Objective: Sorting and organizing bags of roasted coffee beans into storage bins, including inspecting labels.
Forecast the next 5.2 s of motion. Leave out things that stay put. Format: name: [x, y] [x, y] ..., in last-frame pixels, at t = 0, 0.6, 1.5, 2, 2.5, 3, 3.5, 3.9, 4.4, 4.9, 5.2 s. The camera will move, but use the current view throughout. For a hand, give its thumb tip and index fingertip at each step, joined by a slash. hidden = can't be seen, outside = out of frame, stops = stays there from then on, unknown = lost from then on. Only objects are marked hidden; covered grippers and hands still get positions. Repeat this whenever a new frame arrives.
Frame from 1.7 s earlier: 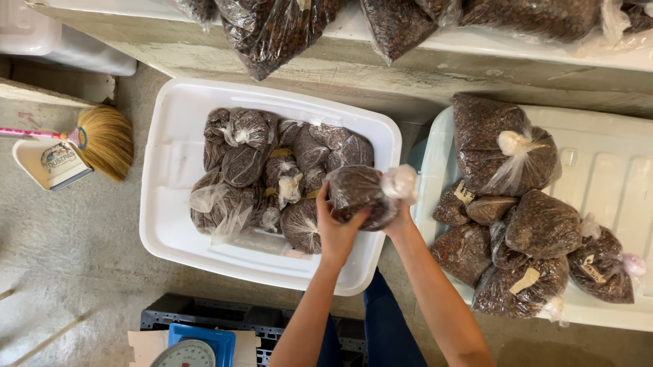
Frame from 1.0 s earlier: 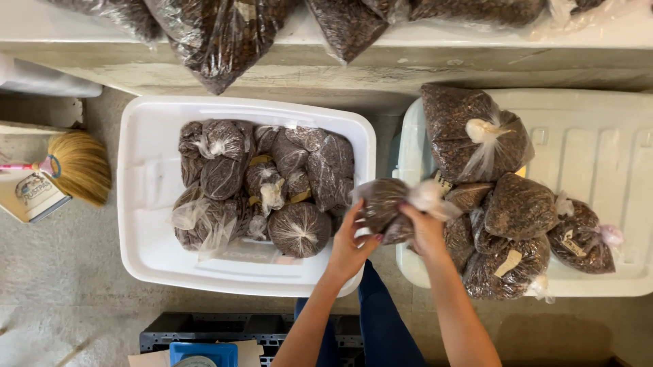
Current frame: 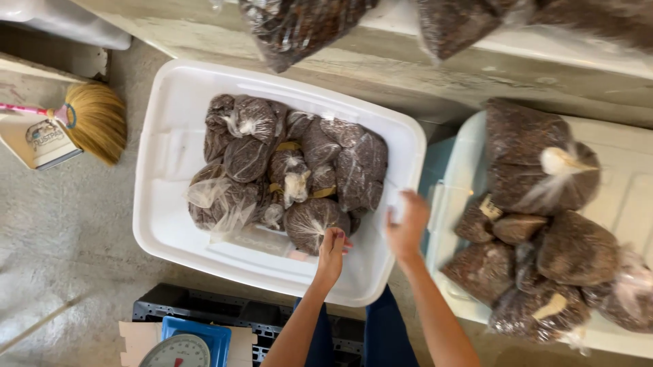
small coffee bean bag with white knot and black-lettered label: [291, 174] [286, 171] [272, 245] [315, 261] [390, 290] [446, 309] [418, 284] [356, 235] outside hidden hidden
left hand: [341, 233]/[345, 237] [261, 240]/[264, 241] [248, 215]/[271, 208] [308, 246]/[295, 220] [366, 270]/[376, 266] [414, 275]/[428, 278] [391, 269]/[386, 250] [329, 222]/[325, 178] [331, 209]/[326, 199] [298, 224]/[300, 221] [249, 245]/[247, 243]
right hand: [392, 206]/[400, 193] [298, 187]/[301, 192] [270, 263]/[282, 211] [345, 255]/[349, 237] [424, 272]/[413, 269] [485, 288]/[471, 292] [444, 289]/[448, 258] [383, 224]/[379, 215] outside [406, 43]/[440, 23] [298, 184]/[295, 171]

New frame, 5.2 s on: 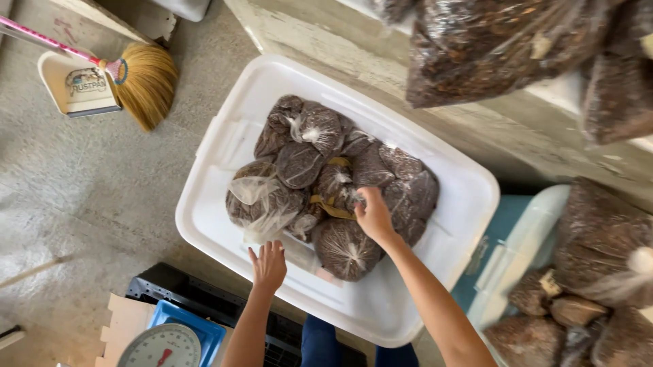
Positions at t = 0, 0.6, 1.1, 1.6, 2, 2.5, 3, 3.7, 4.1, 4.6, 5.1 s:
coffee bean bag with red-lettered tape label: [319, 127] [318, 126] [318, 140] [331, 183] [372, 233] [443, 320] [506, 355] [509, 352] [503, 348] [489, 337] [486, 336]
left hand: [283, 249]/[280, 247] [260, 250]/[261, 250] [262, 246]/[259, 245] [282, 179]/[286, 162] [328, 206]/[328, 208] [415, 285]/[424, 284] [452, 323]/[464, 311] [454, 327]/[466, 314] [443, 323]/[460, 315] [432, 312]/[449, 304] [426, 308]/[445, 301]
right hand: [358, 203]/[358, 190] [313, 153]/[313, 134] [318, 134]/[324, 133] [359, 156]/[358, 155] [403, 210]/[399, 206] [478, 287]/[482, 292] [534, 321]/[532, 323] [530, 315]/[528, 320] [517, 309]/[519, 315] [501, 295]/[504, 301] [498, 298]/[499, 301]

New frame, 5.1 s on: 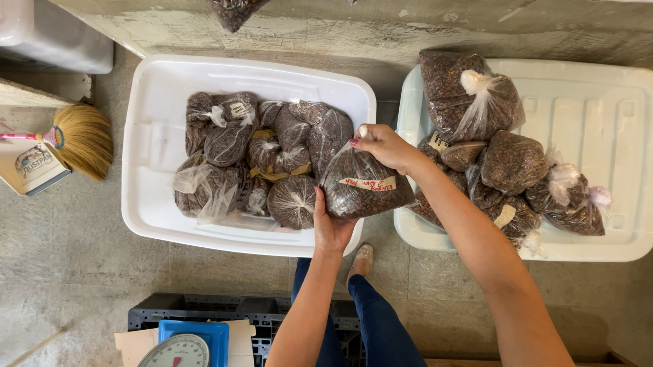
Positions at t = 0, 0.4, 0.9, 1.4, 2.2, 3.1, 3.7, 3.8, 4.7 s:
coffee bean bag with red-lettered tape label: [365, 182] [363, 183] [364, 182] [344, 207] [367, 193] [362, 197] [359, 192] [357, 192] [384, 196]
left hand: [315, 183]/[337, 178] [312, 184]/[335, 177] [303, 185]/[335, 177] [316, 186]/[325, 161] [347, 203]/[342, 190] [340, 211]/[348, 194] [343, 215]/[344, 193] [341, 215]/[341, 192] [356, 212]/[363, 197]
right hand: [350, 142]/[355, 147] [351, 144]/[355, 148] [333, 210]/[334, 207] [322, 263]/[326, 262] [386, 158]/[382, 156] [376, 174]/[375, 169] [392, 154]/[393, 161] [390, 153]/[390, 160] [415, 173]/[413, 173]

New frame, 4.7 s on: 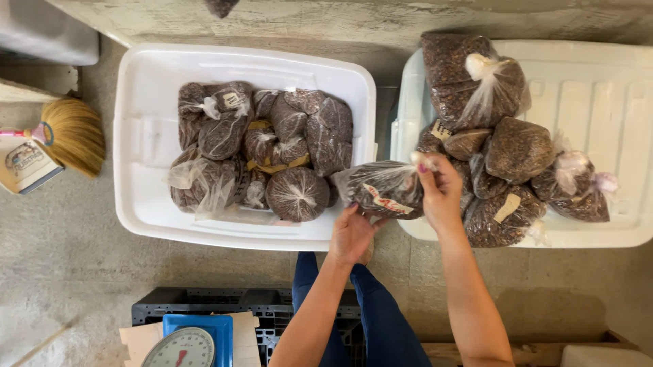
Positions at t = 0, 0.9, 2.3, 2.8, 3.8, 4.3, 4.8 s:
coffee bean bag with red-lettered tape label: [385, 190] [556, 150] hidden hidden hidden [549, 150] [549, 150]
large coffee bean bag labeled Quackers Arabica: [297, 195] [297, 195] [279, 188] [281, 191] [257, 184] [257, 202] [294, 202]
left hand: [356, 206]/[363, 190] [418, 231]/[418, 223] [256, 223]/[259, 221] [252, 225]/[254, 223] [255, 215]/[278, 212] [251, 209]/[281, 202] [241, 203]/[283, 194]
right hand: [417, 165]/[415, 165] [531, 177]/[561, 167] [300, 194]/[303, 199] [298, 196]/[300, 205] [255, 214]/[261, 228] [309, 299]/[313, 306] [440, 204]/[439, 229]

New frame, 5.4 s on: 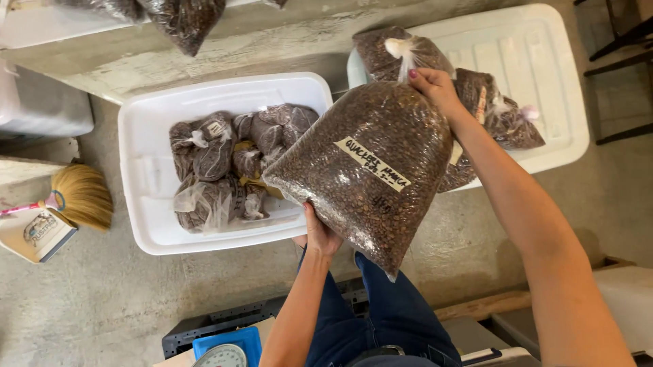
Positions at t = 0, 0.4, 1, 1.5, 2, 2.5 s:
large coffee bean bag labeled Quackers Arabica: [367, 171] [386, 186] [388, 193] [377, 182] [365, 169] [346, 176]
left hand: [300, 200]/[330, 188] [328, 220]/[356, 208] [342, 230]/[363, 222] [327, 214]/[351, 211] [312, 216]/[344, 204] [297, 219]/[333, 206]
right hand: [409, 73]/[412, 88] [410, 92]/[414, 106] [393, 101]/[403, 114] [395, 86]/[400, 100] [371, 40]/[406, 62] [343, 39]/[381, 63]

